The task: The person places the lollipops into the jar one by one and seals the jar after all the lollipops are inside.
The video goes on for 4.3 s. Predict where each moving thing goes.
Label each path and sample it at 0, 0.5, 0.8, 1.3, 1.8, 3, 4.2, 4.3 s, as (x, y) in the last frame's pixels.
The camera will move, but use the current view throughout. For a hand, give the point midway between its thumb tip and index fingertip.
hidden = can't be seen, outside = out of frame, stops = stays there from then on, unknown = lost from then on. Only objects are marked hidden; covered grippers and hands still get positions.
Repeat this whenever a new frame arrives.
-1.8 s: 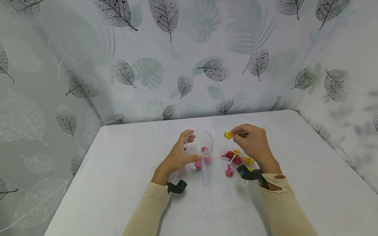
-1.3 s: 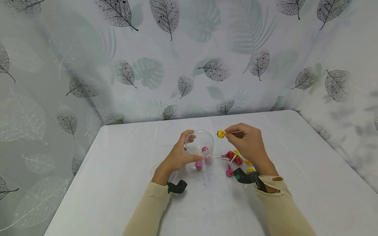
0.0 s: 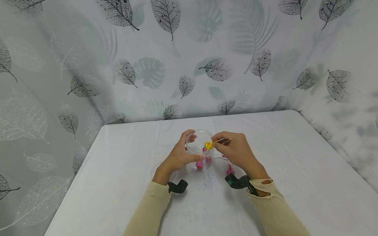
yellow lollipop: (209, 145) (210, 156) stops
yellow lollipop: (250, 161) (250, 161) (250, 161) (250, 161) (250, 161) hidden (242, 150) (242, 149)
right hand: (214, 142) (215, 142) (220, 139) (232, 135) (242, 146) (247, 160) (247, 149) (247, 148)

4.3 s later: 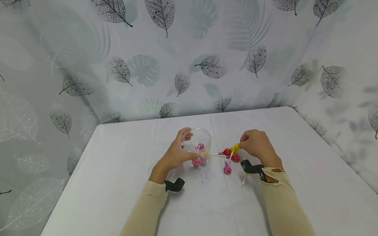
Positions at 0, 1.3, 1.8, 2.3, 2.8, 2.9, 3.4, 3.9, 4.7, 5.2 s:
yellow lollipop: (238, 146) (230, 137) (226, 133) (221, 131) (214, 133) (213, 133) (209, 137) (206, 138) (204, 143) (203, 144)
right hand: (243, 145) (237, 136) (234, 132) (230, 130) (223, 132) (221, 132) (216, 135) (213, 137) (210, 140) (210, 142)

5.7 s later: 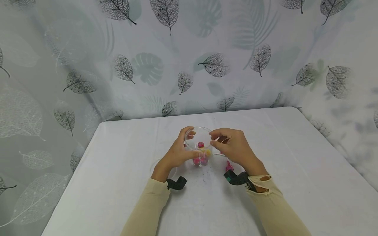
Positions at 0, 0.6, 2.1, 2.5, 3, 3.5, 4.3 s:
yellow lollipop: hidden hidden (238, 153) (237, 152) (236, 150) (235, 149) (231, 143)
right hand: (212, 139) (223, 133) (241, 152) (240, 158) (241, 152) (239, 147) (237, 141)

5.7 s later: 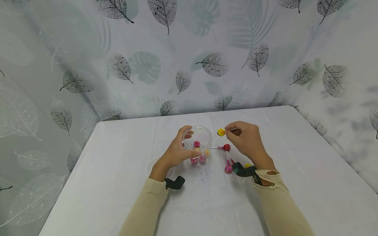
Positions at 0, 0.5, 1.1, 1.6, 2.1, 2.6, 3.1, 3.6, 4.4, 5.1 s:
yellow lollipop: (221, 132) (215, 132) (209, 135) (206, 137) (204, 140) (204, 142) (203, 143) (202, 146) stops
right hand: (228, 131) (222, 131) (216, 134) (212, 137) (210, 139) (209, 140) (209, 141) (210, 137) (228, 147) (233, 161)

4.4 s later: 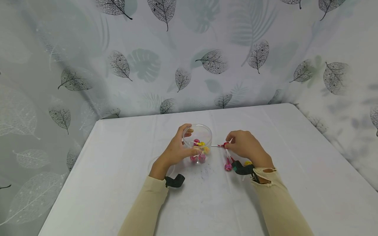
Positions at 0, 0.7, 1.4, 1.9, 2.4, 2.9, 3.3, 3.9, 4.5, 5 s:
red lollipop: hidden hidden (235, 159) (229, 151) (227, 145) (225, 141) (223, 137) (220, 133) (217, 131) (212, 132)
right hand: (228, 145) (233, 160) (236, 153) (233, 147) (232, 142) (231, 137) (230, 134) (228, 130) (225, 128) (220, 131)

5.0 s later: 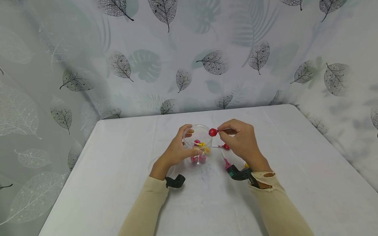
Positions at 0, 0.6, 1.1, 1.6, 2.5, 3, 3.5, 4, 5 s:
red lollipop: (213, 132) (208, 136) (206, 138) (205, 141) (205, 152) stops
yellow lollipop: (247, 166) (247, 166) (247, 166) (247, 166) (247, 166) (247, 166) (247, 166) (246, 163) (237, 146)
right hand: (221, 131) (216, 134) (213, 136) (211, 138) (215, 131) (230, 140) (248, 163) (248, 166) (238, 145)

